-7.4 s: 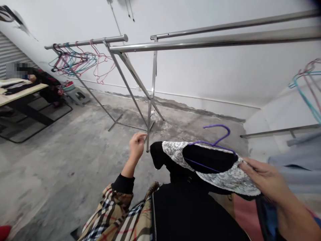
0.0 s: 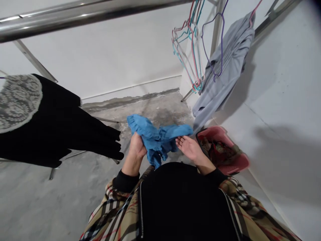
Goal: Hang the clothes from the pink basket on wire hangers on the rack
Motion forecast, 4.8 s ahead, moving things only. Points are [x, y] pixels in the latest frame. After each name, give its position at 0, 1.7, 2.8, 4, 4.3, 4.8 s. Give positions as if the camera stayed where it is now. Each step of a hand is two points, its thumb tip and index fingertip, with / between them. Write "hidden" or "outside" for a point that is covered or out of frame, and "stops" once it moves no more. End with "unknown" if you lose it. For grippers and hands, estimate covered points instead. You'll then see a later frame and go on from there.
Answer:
blue dress: [158, 139] [177, 147] [157, 151] [150, 143] [149, 140] [149, 138]
pink wire hanger: [189, 52] [189, 52] [189, 52] [180, 59] [193, 138] [190, 156]
left hand: [145, 125]/[147, 127] [161, 150]/[162, 138] [153, 136]/[151, 144] [138, 127]/[139, 128] [137, 125]/[138, 122] [139, 127]/[139, 123]
right hand: [183, 135]/[181, 135] [194, 128]/[191, 128] [196, 81]/[196, 78] [207, 103]/[201, 102] [197, 137]/[196, 133] [201, 154]/[195, 155]

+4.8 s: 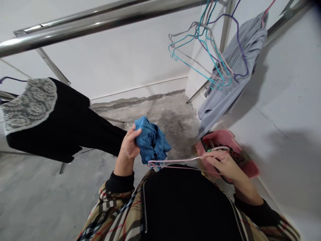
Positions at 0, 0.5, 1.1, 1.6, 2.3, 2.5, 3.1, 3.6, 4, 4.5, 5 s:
blue dress: [151, 141] [159, 150] [172, 151] [165, 146] [164, 146] [169, 148] [174, 146] [167, 147] [168, 145] [173, 143] [172, 144]
pink wire hanger: [193, 161] [179, 149] [181, 139] [188, 126] [164, 129] [167, 134] [171, 137] [164, 133] [164, 134] [169, 128] [171, 124]
left hand: [142, 130]/[143, 126] [169, 147]/[165, 146] [165, 140]/[170, 133] [161, 134]/[163, 125] [144, 139]/[143, 131] [146, 144]/[147, 138] [148, 146]/[149, 141] [145, 139]/[145, 136] [149, 137]/[150, 133] [151, 130]/[145, 130] [143, 134]/[144, 134]
right hand: [205, 160]/[199, 160] [184, 145]/[181, 152] [186, 134]/[184, 137] [173, 143]/[177, 140] [196, 131]/[194, 134] [200, 131]/[199, 131] [207, 133]/[203, 128] [196, 135]/[193, 130] [191, 138]/[191, 139] [194, 137]/[193, 136] [196, 136]/[195, 137]

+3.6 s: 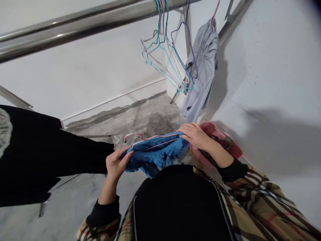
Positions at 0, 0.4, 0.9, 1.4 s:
blue dress: [156, 154] [157, 152] [162, 149] [160, 150]
pink wire hanger: [150, 141] [151, 142] [155, 134] [156, 130]
left hand: [132, 151]/[132, 148] [136, 149]/[137, 144] [137, 141]/[130, 142] [129, 147]/[130, 146]
right hand: [181, 135]/[178, 131] [176, 139]/[178, 140] [179, 137]/[179, 136] [181, 137]/[181, 137]

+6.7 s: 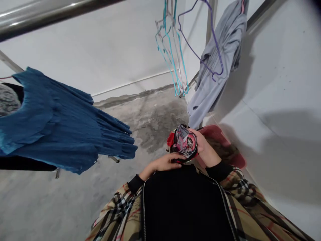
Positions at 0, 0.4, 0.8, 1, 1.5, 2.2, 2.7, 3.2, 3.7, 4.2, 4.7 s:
red and black patterned garment: [182, 143] [181, 146] [173, 145] [167, 146] [163, 146] [135, 166] [131, 167] [136, 158] [130, 152] [133, 151] [148, 157]
turquoise wire hanger: [170, 57] [170, 57] [170, 57] [170, 57] [170, 57] [170, 57] [165, 50] [157, 89] [175, 138] [162, 154] [169, 144]
left hand: [181, 167]/[187, 161] [173, 146]/[169, 140] [156, 131]/[158, 127] [146, 129]/[147, 124] [136, 130]/[137, 124] [130, 148]/[133, 148] [126, 146]/[129, 145] [124, 138]/[122, 140] [121, 131]/[121, 130] [125, 132]/[126, 127] [141, 144]/[145, 138]
right hand: [185, 129]/[181, 135] [178, 137]/[176, 136] [180, 139]/[183, 142] [192, 136]/[191, 133] [199, 135]/[192, 127] [175, 89]/[177, 84] [175, 72]/[172, 74] [181, 136]/[178, 135] [178, 165]/[172, 166] [175, 169]/[170, 169] [170, 146]/[168, 148]

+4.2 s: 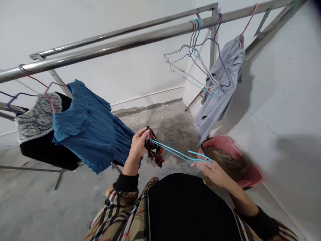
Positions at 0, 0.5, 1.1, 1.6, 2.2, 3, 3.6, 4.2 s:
red and black patterned garment: [154, 149] [170, 153] [166, 155] [167, 152] [169, 151] [168, 149] [174, 147] [180, 149]
turquoise wire hanger: [181, 153] [187, 144] [190, 129] [183, 130] [164, 135] [159, 136] [166, 133] [177, 128]
left hand: [150, 130]/[148, 128] [164, 140]/[167, 136] [165, 132]/[167, 127] [157, 135]/[159, 130] [143, 138]/[144, 135] [143, 142]/[144, 139] [146, 141]/[143, 133] [132, 138]/[131, 135]
right hand: [197, 164]/[189, 167] [190, 144]/[186, 147] [172, 151]/[172, 149] [181, 141]/[180, 141] [198, 138]/[197, 137] [203, 135]/[201, 130] [205, 134]/[201, 136] [220, 134]/[215, 134]

